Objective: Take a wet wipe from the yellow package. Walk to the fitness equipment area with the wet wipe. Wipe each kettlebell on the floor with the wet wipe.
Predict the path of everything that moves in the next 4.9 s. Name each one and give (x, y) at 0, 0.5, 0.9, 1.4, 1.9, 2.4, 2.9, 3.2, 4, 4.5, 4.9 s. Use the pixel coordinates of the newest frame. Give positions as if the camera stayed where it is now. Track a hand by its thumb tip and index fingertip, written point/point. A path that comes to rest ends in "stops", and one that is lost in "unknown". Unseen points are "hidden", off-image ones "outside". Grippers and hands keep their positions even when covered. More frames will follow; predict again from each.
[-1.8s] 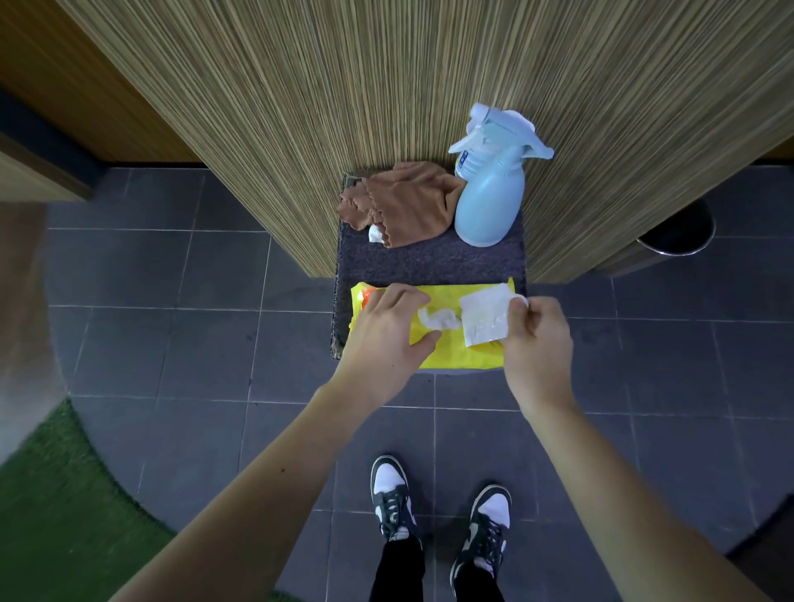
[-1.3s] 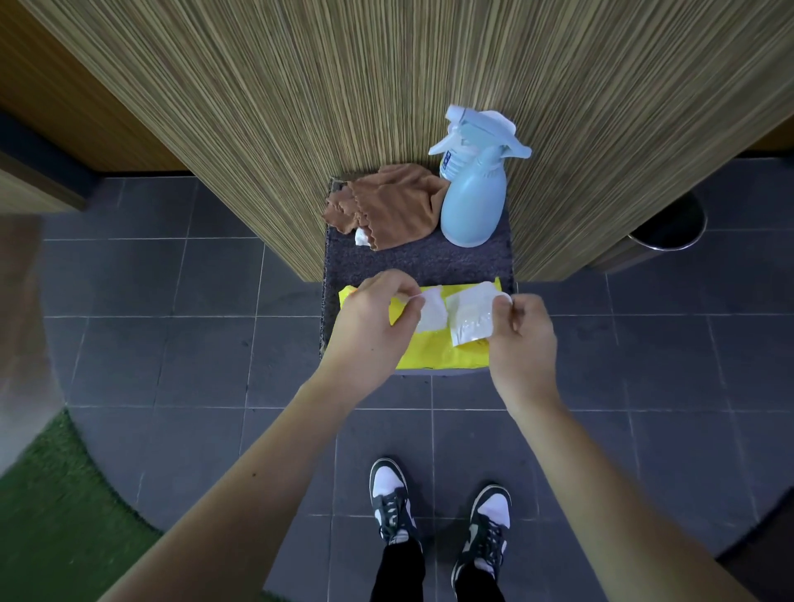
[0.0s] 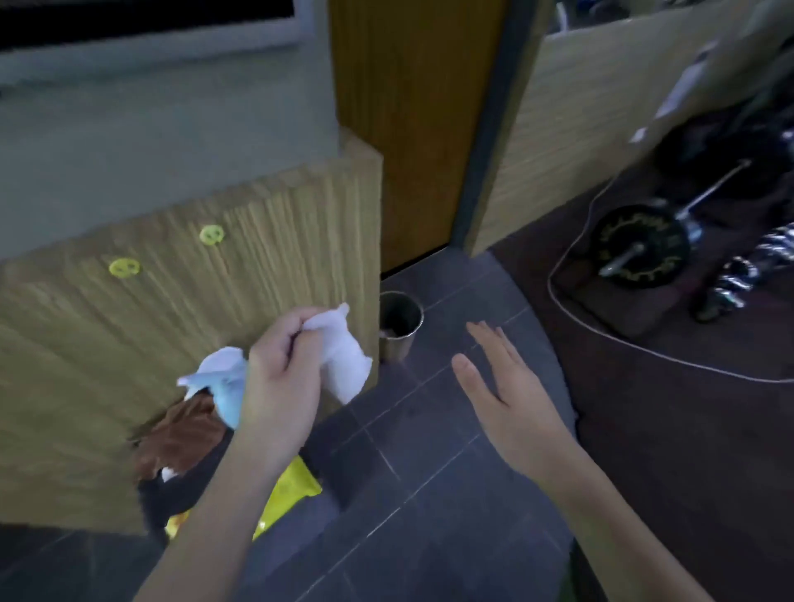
white wet wipe: (337, 353) outside outside outside outside outside outside outside outside (730, 285) (713, 295)
left hand: (313, 335)/(343, 325) outside unknown

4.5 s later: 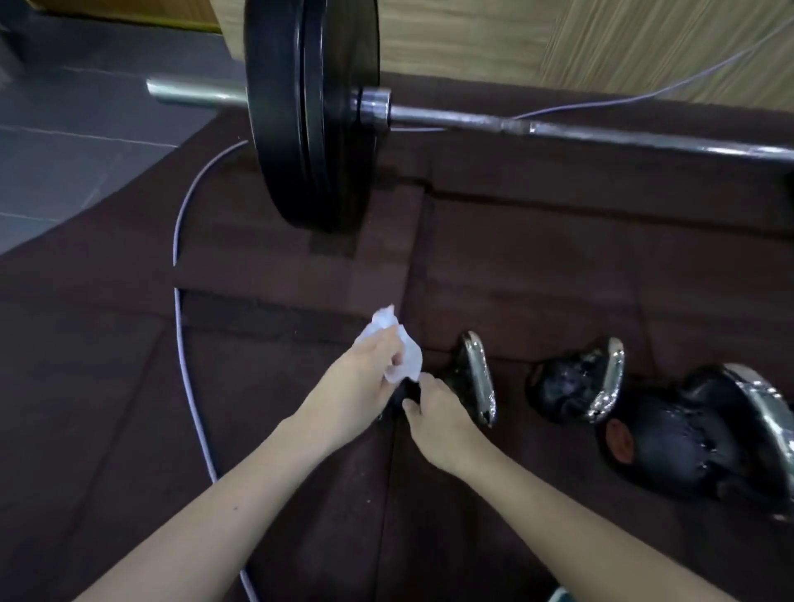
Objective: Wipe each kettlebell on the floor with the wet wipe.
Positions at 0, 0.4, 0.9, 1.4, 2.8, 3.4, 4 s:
white wet wipe: (395, 344) (403, 359) (387, 374) (400, 345) (382, 376) (396, 335) (398, 322)
left hand: (391, 370)/(398, 365) (395, 341)/(398, 319) (373, 380)/(372, 402) (391, 335)/(377, 331) (387, 395)/(366, 363) (395, 333)/(381, 331) (375, 332)/(377, 325)
right hand: (410, 402)/(414, 384) (404, 382)/(395, 371) (399, 385)/(403, 354) (405, 389)/(402, 356) (400, 384)/(403, 354) stops

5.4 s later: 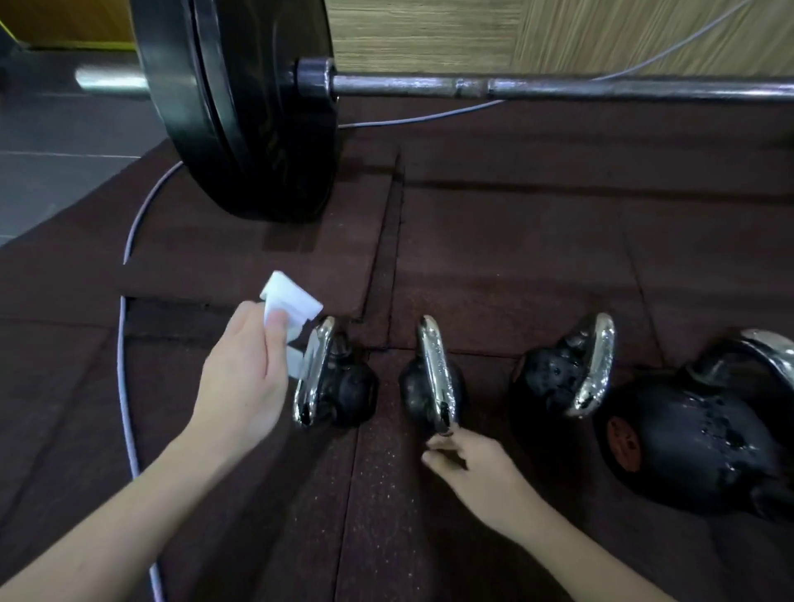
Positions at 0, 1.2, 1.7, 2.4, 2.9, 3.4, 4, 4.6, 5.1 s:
white wet wipe: (288, 313) (453, 367) (451, 349) (450, 358) (434, 331) (444, 334) (452, 271) (638, 344) (604, 360)
left hand: (272, 311)/(277, 346) (451, 409)/(452, 342) (448, 363)/(421, 320) (454, 374)/(428, 331) (432, 306)/(422, 320) (440, 334)/(423, 323) (441, 239)/(436, 281) (638, 356)/(644, 357) (609, 369)/(593, 332)
right hand: (426, 453)/(426, 443) (444, 382)/(442, 356) (444, 385)/(438, 362) (446, 389)/(440, 362) (442, 381)/(441, 359) (446, 386)/(439, 364) (533, 436)/(523, 436) (571, 372)/(569, 356) (566, 380)/(578, 355)

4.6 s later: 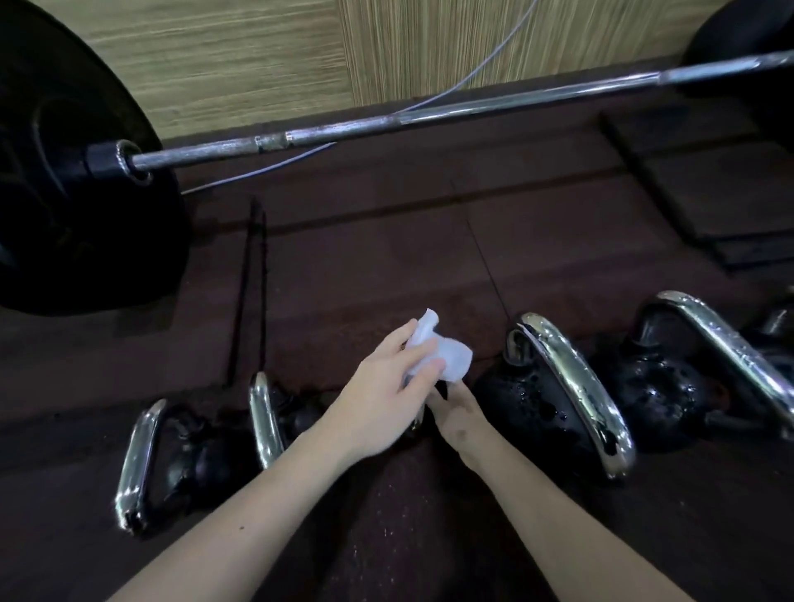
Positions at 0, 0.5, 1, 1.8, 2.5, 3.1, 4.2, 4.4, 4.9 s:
white wet wipe: (438, 351) (428, 370) (439, 333) (436, 343) (438, 351) (429, 333) (583, 397) (589, 373) (573, 359)
left hand: (436, 364)/(450, 361) (431, 378)/(416, 346) (428, 319)/(405, 318) (431, 329)/(413, 330) (430, 344)/(417, 348) (417, 329)/(414, 293) (607, 373)/(568, 376) (581, 334)/(555, 356) (589, 338)/(559, 351)
right hand: (421, 383)/(424, 367) (416, 393)/(434, 363) (425, 384)/(438, 360) (427, 391)/(436, 370) (423, 392)/(432, 370) (505, 493)/(497, 490) (571, 412)/(571, 381) (572, 412)/(570, 380) (570, 419)/(566, 390)

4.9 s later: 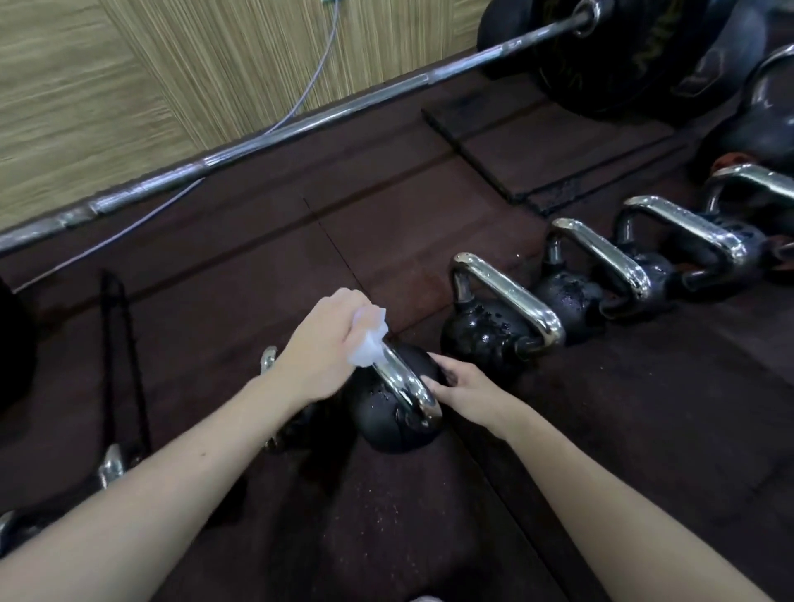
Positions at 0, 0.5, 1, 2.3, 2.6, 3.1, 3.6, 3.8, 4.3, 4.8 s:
white wet wipe: (367, 338) (370, 343) (397, 381) (454, 215) (496, 273) (488, 267) (516, 301) (506, 280) (505, 277) (548, 323)
left hand: (377, 316)/(353, 335) (374, 319)/(365, 339) (422, 381)/(410, 373) (431, 186)/(448, 193) (534, 283)/(515, 291) (491, 262)/(475, 286) (492, 334)/(494, 321) (498, 261)/(482, 286) (504, 253)/(488, 272) (554, 315)/(536, 318)
right hand: (421, 384)/(419, 360) (410, 378)/(417, 356) (412, 377)/(420, 354) (510, 367)/(537, 327) (498, 383)/(525, 319) (497, 380)/(526, 317) (497, 381)/(523, 325) (496, 381)/(524, 317) (496, 379)/(525, 319) (497, 379)/(517, 332)

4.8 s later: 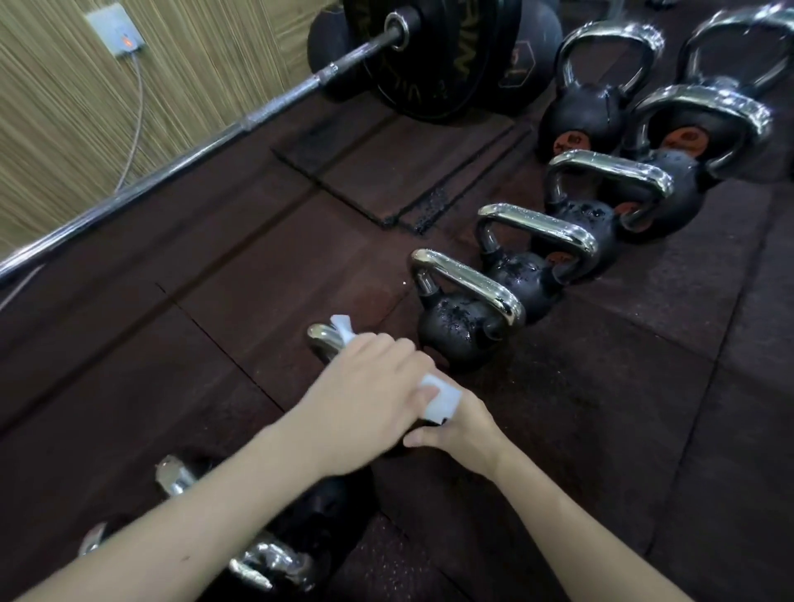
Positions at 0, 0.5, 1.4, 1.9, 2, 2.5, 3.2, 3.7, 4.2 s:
white wet wipe: (424, 389) (450, 392) (460, 313) (464, 275) (472, 286) (452, 270) (479, 274) (443, 262) (513, 314)
left hand: (425, 380)/(412, 383) (442, 374)/(421, 385) unknown
right hand: (405, 448)/(416, 379) (407, 441)/(413, 404) (426, 421)/(438, 370) (458, 363)/(486, 300) (457, 358)/(482, 303) (458, 357)/(486, 299) (460, 357)/(483, 304) (457, 354)/(485, 295) (469, 351)/(482, 324)

